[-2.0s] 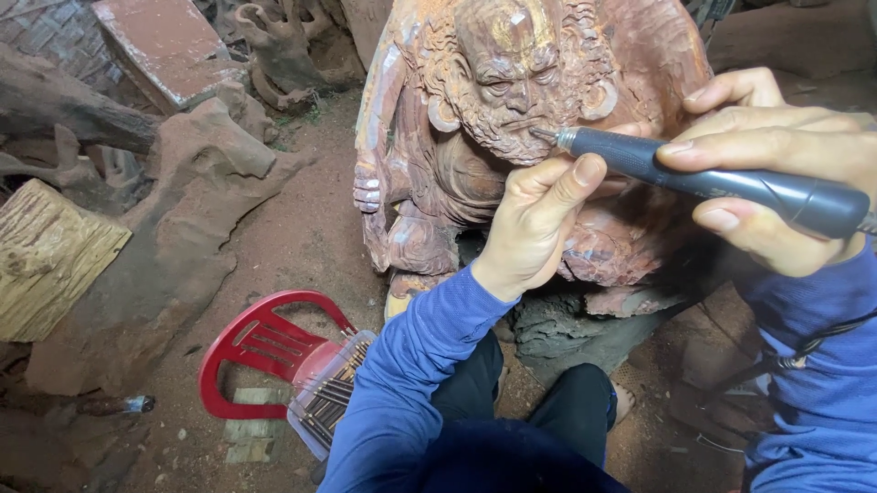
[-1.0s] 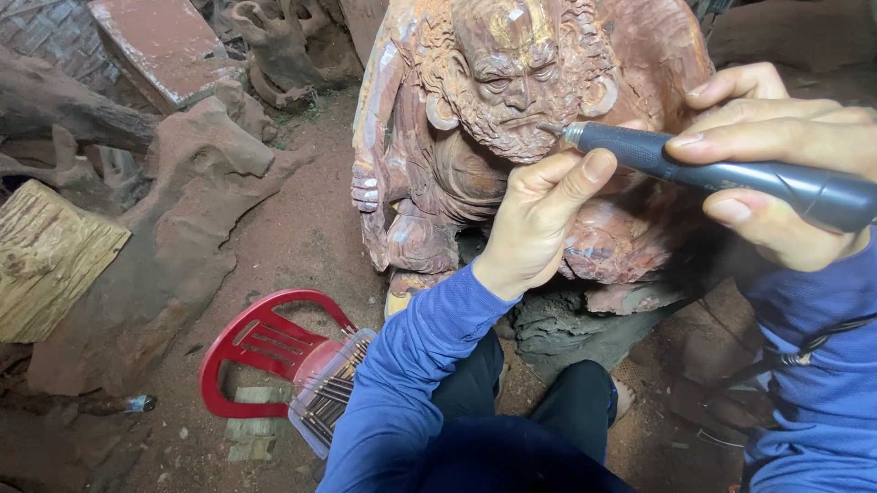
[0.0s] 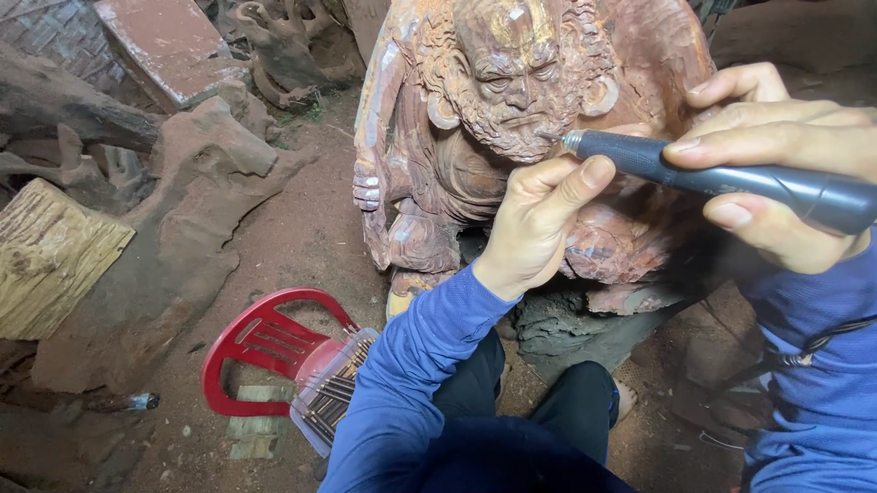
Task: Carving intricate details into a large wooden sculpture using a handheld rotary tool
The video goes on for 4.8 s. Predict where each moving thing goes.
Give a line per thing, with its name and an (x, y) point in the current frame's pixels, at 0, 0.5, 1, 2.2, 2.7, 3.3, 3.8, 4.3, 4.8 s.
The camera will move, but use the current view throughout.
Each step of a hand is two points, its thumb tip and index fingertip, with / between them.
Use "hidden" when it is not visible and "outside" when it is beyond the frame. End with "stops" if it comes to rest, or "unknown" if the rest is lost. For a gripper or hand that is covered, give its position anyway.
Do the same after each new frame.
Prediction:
dark handheld rotary carving tool: (718, 173) (723, 173) (724, 166) (721, 160) (554, 271) (529, 256) (531, 256) (534, 257) (540, 267)
left hand: (598, 173)/(611, 188) (602, 173)/(617, 183) (605, 162)/(621, 173) (605, 154)/(629, 157) (522, 224)/(561, 211) (492, 192)/(539, 188) (500, 195)/(542, 188) (502, 196)/(543, 192) (512, 206)/(549, 199)
right hand: (705, 220)/(681, 160) (711, 220)/(686, 156) (712, 210)/(695, 151) (705, 206)/(694, 145) (527, 314)/(547, 272) (508, 278)/(511, 235) (510, 285)/(514, 243) (514, 282)/(515, 242) (518, 293)/(524, 255)

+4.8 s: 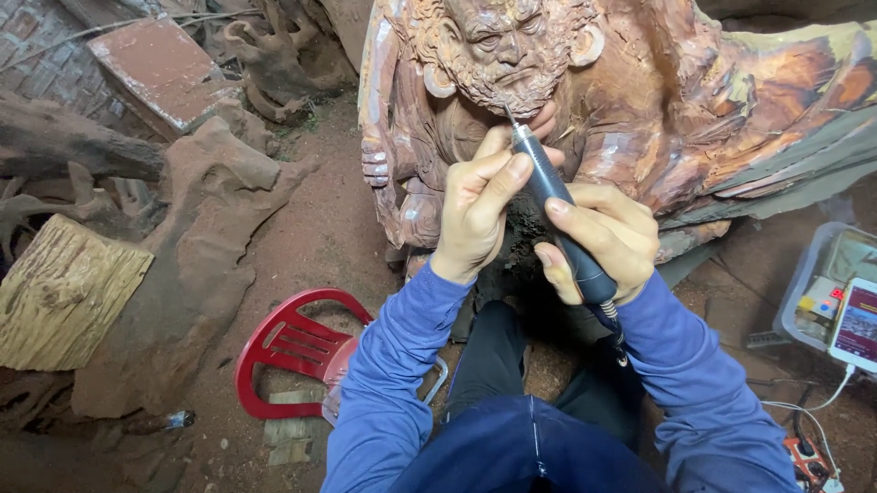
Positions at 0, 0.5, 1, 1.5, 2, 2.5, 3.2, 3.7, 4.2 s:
dark handheld rotary carving tool: (560, 215) (567, 217) (578, 216) (594, 207) (596, 197) (592, 188) (590, 180) (586, 178) (580, 174)
left hand: (527, 158)/(561, 150) (534, 160)/(565, 150) (548, 158)/(575, 147) (568, 150)/(592, 137) (569, 140)/(595, 128) (560, 128)/(589, 117) (551, 125)/(570, 90) (554, 121)/(587, 114) (554, 121)/(584, 113)
right hand: (542, 244)/(544, 205) (548, 247)/(555, 208) (555, 242)/(565, 201) (563, 235)/(581, 190) (566, 225)/(584, 177) (565, 214)/(580, 166) (566, 208)/(580, 156) (557, 208)/(573, 155) (549, 206)/(567, 153)

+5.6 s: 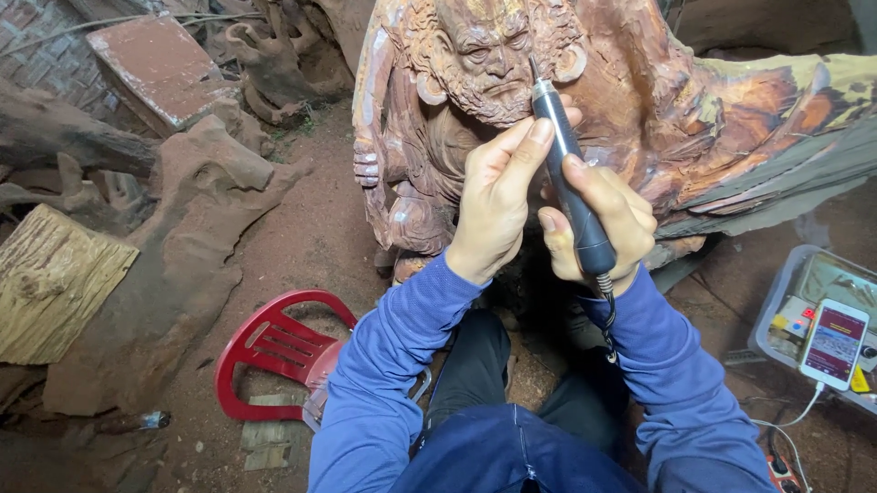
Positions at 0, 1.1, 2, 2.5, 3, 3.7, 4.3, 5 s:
dark handheld rotary carving tool: (571, 178) (519, 199) (521, 203) (523, 205) (516, 205) (650, 185) (633, 118) (645, 116)
left hand: (546, 127)/(576, 115) (489, 156)/(527, 131) (490, 163)/(530, 145) (494, 160)/(529, 140) (488, 168)/(525, 149) (595, 149)/(619, 154) (582, 81)/(617, 52) (591, 80)/(624, 53)
right hand: (538, 208)/(560, 159) (490, 231)/(496, 185) (494, 236)/(499, 191) (498, 238)/(505, 191) (493, 242)/(497, 197) (638, 228)/(646, 174) (606, 154)/(617, 92) (616, 149)/(626, 90)

